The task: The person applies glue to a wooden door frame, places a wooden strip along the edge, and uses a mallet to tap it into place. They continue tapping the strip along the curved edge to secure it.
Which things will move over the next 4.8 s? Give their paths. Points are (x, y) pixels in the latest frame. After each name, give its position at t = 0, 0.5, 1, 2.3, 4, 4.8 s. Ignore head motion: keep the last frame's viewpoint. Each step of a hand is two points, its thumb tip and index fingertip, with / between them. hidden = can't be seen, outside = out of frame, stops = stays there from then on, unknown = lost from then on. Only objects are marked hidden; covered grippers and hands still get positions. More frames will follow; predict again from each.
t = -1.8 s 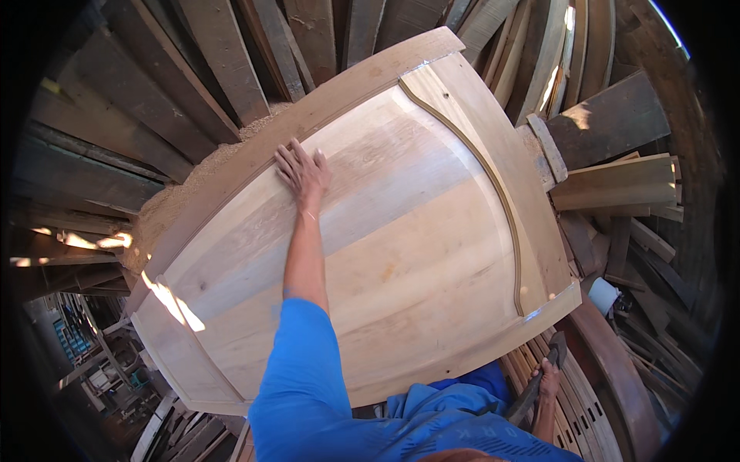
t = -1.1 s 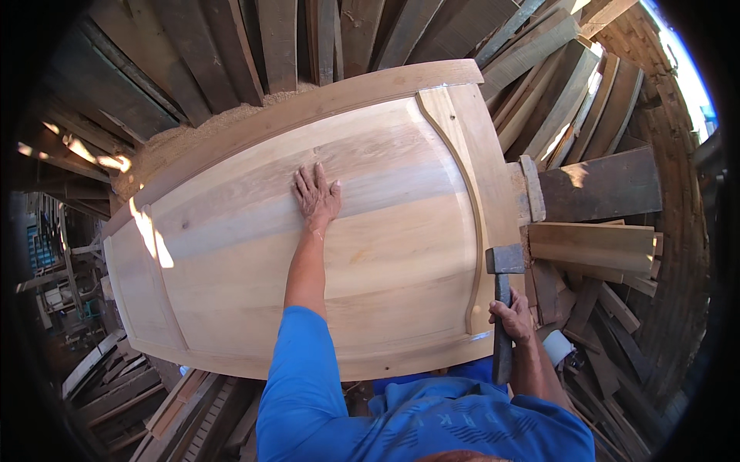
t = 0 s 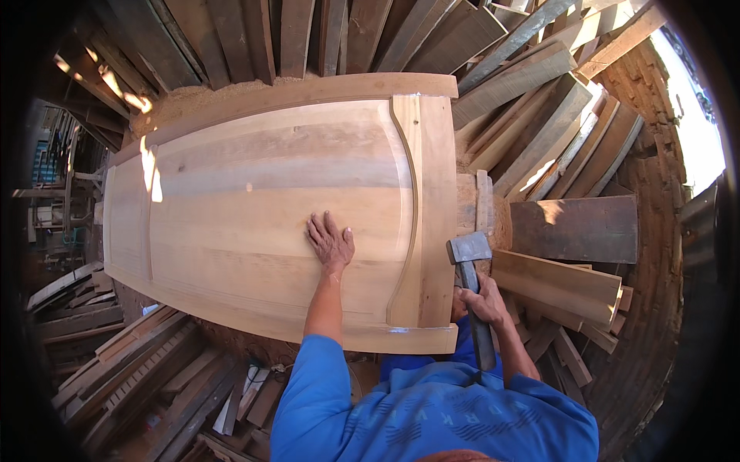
dark square-headed mallet: (472, 283) (517, 263) (485, 172) (387, 52) (459, 140) (473, 161)
left hand: (347, 227)/(325, 209) (386, 234)/(362, 219) (386, 233)/(361, 218) (380, 123)/(366, 109) (354, 188)/(323, 189) (350, 183)/(320, 184)
right hand: (464, 290)/(467, 284) (510, 267)/(512, 267) (485, 195)/(489, 187) (401, 64)/(395, 59) (465, 157)/(466, 160) (468, 176)/(473, 179)

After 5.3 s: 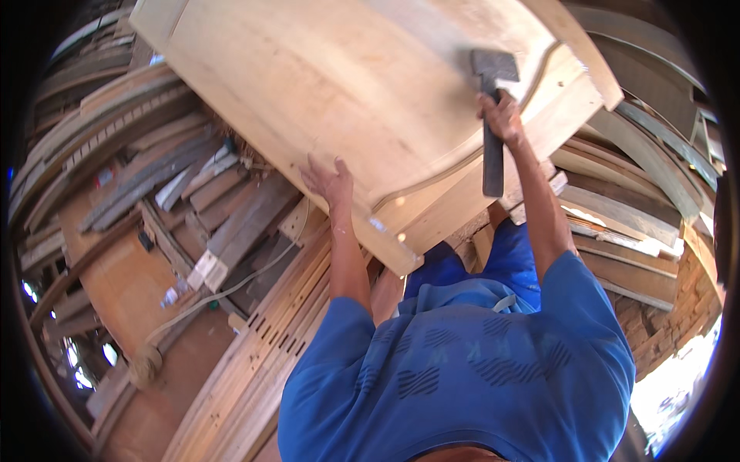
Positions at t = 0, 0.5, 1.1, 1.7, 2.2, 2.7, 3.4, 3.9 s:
dark square-headed mallet: (493, 104) (439, 79) stops
light wooden panel door: (335, 52) (335, 52) (325, 54) (318, 35) (306, 24) outside stops
left hand: (340, 161)/(310, 157) (348, 207)/(350, 200) (359, 201)/(360, 206) (361, 200)/(358, 197) (354, 226)/(351, 220) (252, 165)/(253, 164) (251, 195)/(258, 197) (179, 129)/(187, 133)
right hand: (482, 94)/(488, 102) (456, 94)/(467, 87) (502, 210)/(514, 199) (472, 192)/(470, 197) (467, 195)/(467, 191) (387, 146)/(405, 141) (327, 99)/(341, 91) (189, 70)/(200, 68)

